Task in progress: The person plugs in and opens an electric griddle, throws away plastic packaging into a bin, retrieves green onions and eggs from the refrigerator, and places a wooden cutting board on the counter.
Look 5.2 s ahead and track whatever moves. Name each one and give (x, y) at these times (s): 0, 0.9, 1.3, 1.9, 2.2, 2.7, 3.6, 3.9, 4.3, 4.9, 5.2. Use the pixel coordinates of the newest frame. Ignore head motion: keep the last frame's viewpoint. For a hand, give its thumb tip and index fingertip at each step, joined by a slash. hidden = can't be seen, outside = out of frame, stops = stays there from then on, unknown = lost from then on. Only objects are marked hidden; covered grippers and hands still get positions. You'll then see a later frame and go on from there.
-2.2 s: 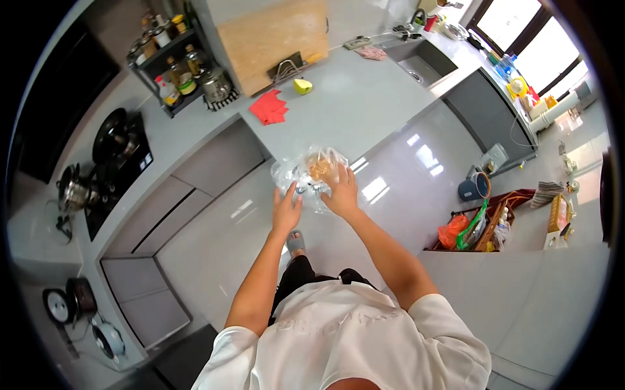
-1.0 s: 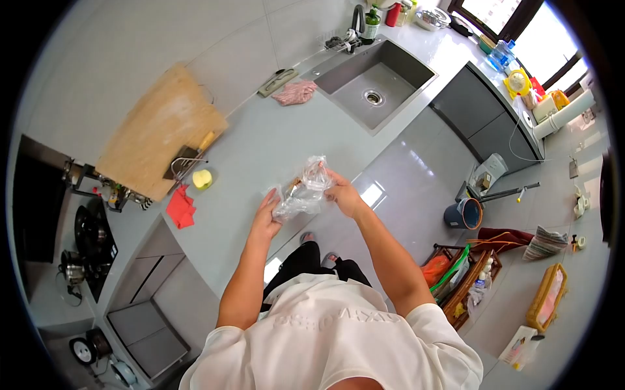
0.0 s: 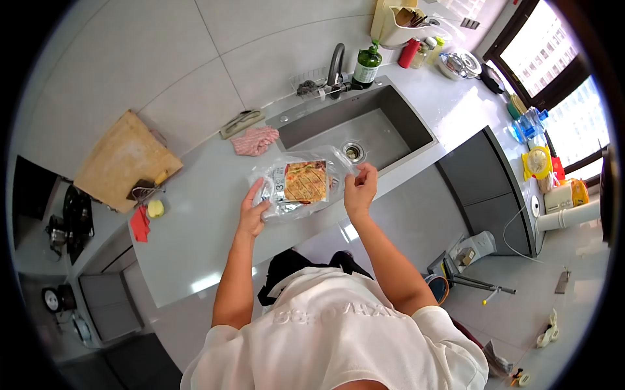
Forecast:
clear plastic bag: (301, 183) (411, 145) (439, 128) (442, 103) (437, 92) stops
printed flatbread packet: (306, 181) (417, 149) (443, 131) (447, 104) stops
silver foil food packet: (275, 190) (403, 140) (438, 126) (441, 94) hidden hidden hidden hidden hidden hidden hidden
black electric griddle: (492, 79) (492, 79) (492, 79) (492, 79) (492, 79) (492, 79) (499, 94) (502, 104) (505, 111) (506, 104) (506, 104)
left hand: (271, 202)/(263, 179) (400, 146)/(397, 128) (436, 132)/(431, 117) (443, 104)/(439, 92) (463, 76)/(460, 68) (494, 87)/(493, 81) (495, 94)/(494, 89) (492, 96)/(492, 91) (489, 95)/(488, 90) (478, 84)/(476, 80) (484, 83)/(483, 79)
right hand: (349, 172)/(357, 167) (436, 151)/(442, 159) (463, 135)/(467, 137) (473, 112)/(473, 109) (485, 101)/(485, 100) (498, 91)/(498, 88) (506, 100)/(507, 99) (508, 112)/(509, 111) (513, 118)/(511, 117) (476, 83)/(475, 84) (484, 83)/(483, 86)

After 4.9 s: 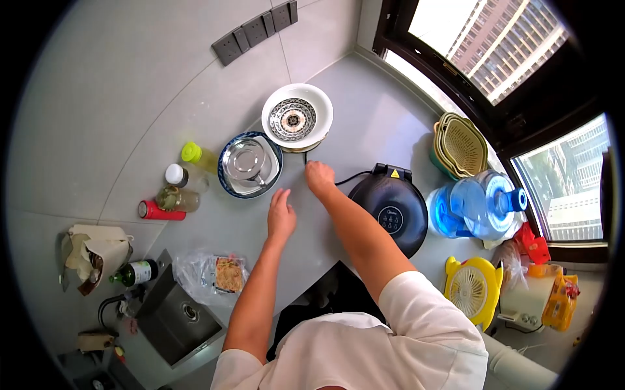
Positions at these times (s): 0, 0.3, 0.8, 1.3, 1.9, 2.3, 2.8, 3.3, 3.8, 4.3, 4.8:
black power cord with plug: (311, 166) (338, 149) (350, 130) (362, 114) (364, 111) (355, 120) (373, 125) (362, 149) (359, 133) (371, 110) (369, 87)
stack of white and patterned bowls: (297, 117) (297, 117) (297, 117) (297, 117) (304, 117) (305, 117) (329, 113) (329, 115) (319, 114) stops
left hand: (288, 206)/(288, 190) (312, 188)/(312, 173) (328, 175)/(330, 162) (333, 159)/(335, 148) (330, 151)/(325, 142) (330, 153)/(325, 143) (332, 155)/(327, 146) (311, 139)/(315, 146) (314, 139)/(300, 139) (345, 132)/(342, 120) (345, 113)/(340, 105)
right hand: (312, 172)/(312, 173) (337, 158)/(339, 161) (346, 139)/(347, 143) (362, 112)/(360, 113) (375, 112)/(371, 112) (353, 117)/(358, 124) (379, 121)/(379, 130) (363, 125)/(359, 115) (360, 134)/(357, 120) (375, 106)/(378, 115) (375, 88)/(373, 92)

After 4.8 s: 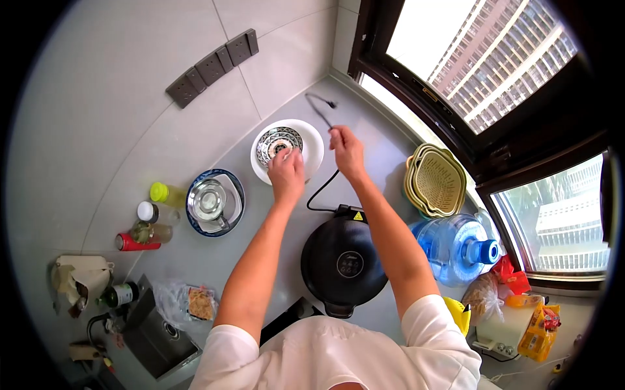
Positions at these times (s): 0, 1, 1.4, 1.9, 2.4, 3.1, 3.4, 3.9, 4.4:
black power cord with plug: (330, 129) (273, 190) (307, 170) (271, 184) (232, 174) (227, 164) (227, 172) (224, 216) (224, 216)
left hand: (303, 158)/(299, 148) (291, 168)/(298, 162) (299, 180)/(303, 172) (257, 138)/(262, 139) (203, 118)/(202, 116) (196, 111)/(196, 113) (192, 133)/(190, 124) (289, 244)/(291, 235) (292, 284)/(295, 276)
right hand: (336, 130)/(334, 133) (332, 137)/(320, 150) (336, 137)/(340, 140) (266, 158)/(275, 153) (203, 106)/(224, 101) (190, 97)/(207, 100) (190, 100)/(207, 106) (333, 256)/(344, 260) (333, 326)/(330, 321)

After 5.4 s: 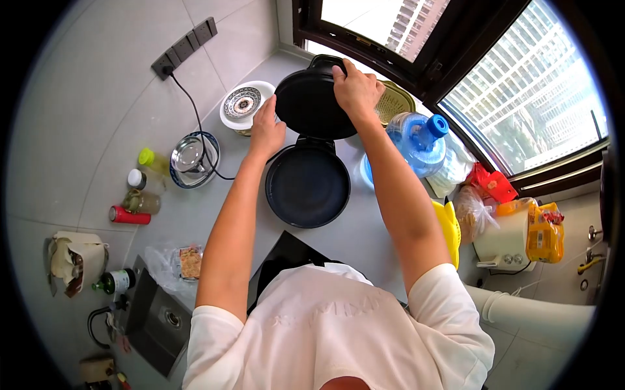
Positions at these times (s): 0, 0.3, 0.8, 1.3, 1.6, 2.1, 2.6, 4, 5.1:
clear plastic bag: (168, 268) (168, 268) (168, 268) (168, 268) (168, 271) (169, 277) (175, 280) (169, 365) outside
printed flatbread packet: (190, 262) (190, 262) (190, 262) (186, 267) (187, 267) (172, 263) (174, 275) (174, 275) hidden
silver foil food packet: hidden hidden hidden hidden (168, 274) (168, 274) (176, 278) (162, 304) hidden
black electric griddle: (309, 177) (309, 178) (286, 191) (286, 191) (286, 191) (286, 191) (286, 191) (286, 191) hidden
left hand: (278, 120)/(274, 94) (268, 135)/(262, 111) (191, 279)/(179, 266) (183, 295)/(176, 290) (179, 296)/(173, 293) (175, 294)/(165, 292) (180, 298)/(173, 292) (176, 379)/(172, 371) outside
right hand: (337, 69)/(346, 62) (330, 71)/(345, 58) (230, 246)/(223, 240) (194, 284)/(186, 277) (197, 275)/(197, 272) (195, 259)/(191, 251) (193, 283)/(187, 276) (175, 357)/(172, 361) outside

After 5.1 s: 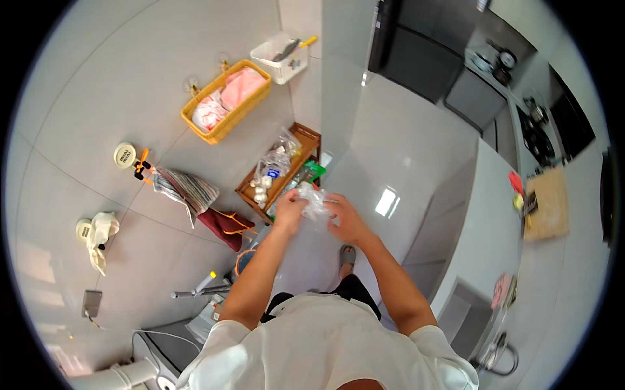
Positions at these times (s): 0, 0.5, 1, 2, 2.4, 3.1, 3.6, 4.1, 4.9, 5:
clear plastic bag: (313, 205) (312, 132) (307, 34) (283, 40) (285, 46) (285, 46) (285, 46) hidden hidden hidden
left hand: (308, 202)/(305, 195) (298, 136)/(301, 127) (288, 70)/(284, 59) (273, 65)/(271, 50) (269, 72)/(268, 58) (336, 108)/(338, 98) (426, 130)/(430, 124) (432, 87)/(433, 84) (430, 32)/(431, 30) (429, 28)/(430, 26)
right hand: (328, 222)/(327, 206) (318, 132)/(313, 122) (316, 43)/(321, 35) (306, 53)/(293, 42) (294, 61)/(286, 54) (359, 119)/(354, 113) (457, 160)/(456, 154) (461, 123)/(458, 119) (449, 57)/(448, 56) (445, 48)/(443, 47)

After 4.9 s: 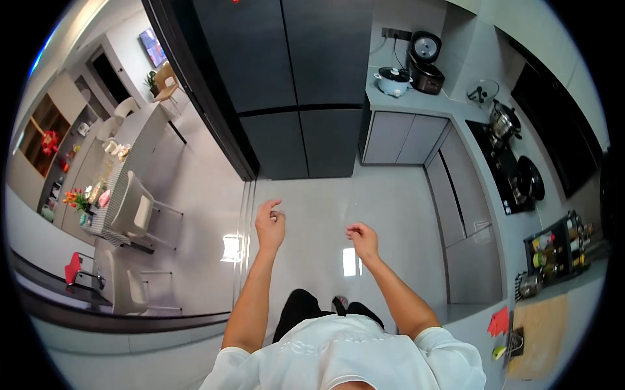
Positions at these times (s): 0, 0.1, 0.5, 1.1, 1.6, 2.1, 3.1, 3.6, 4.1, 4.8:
dark refrigerator door with display panel: (327, 52) (327, 52) (327, 52) (334, 38) (336, 30) (369, 37) (375, 18) stops
dark refrigerator door with red decoration: (249, 56) (249, 56) (249, 56) (249, 56) (249, 56) (249, 56) (247, 35) (247, 31) (227, 43) (188, 66)
left hand: (280, 214)/(280, 203) (274, 185)/(275, 175) (277, 110)/(279, 102) (295, 66)/(290, 58) (295, 67)/(290, 60) (308, 83)/(313, 79) (264, 59)/(253, 43) (259, 63)/(251, 46) (236, 82)/(233, 64) (198, 104)/(187, 89)
right hand: (352, 232)/(349, 229) (335, 203)/(331, 200) (318, 136)/(317, 134) (323, 85)/(316, 95) (325, 91)/(315, 98) (347, 116)/(342, 118) (281, 47)/(291, 46) (274, 50)/(288, 49) (246, 78)/(259, 73) (221, 87)/(223, 87)

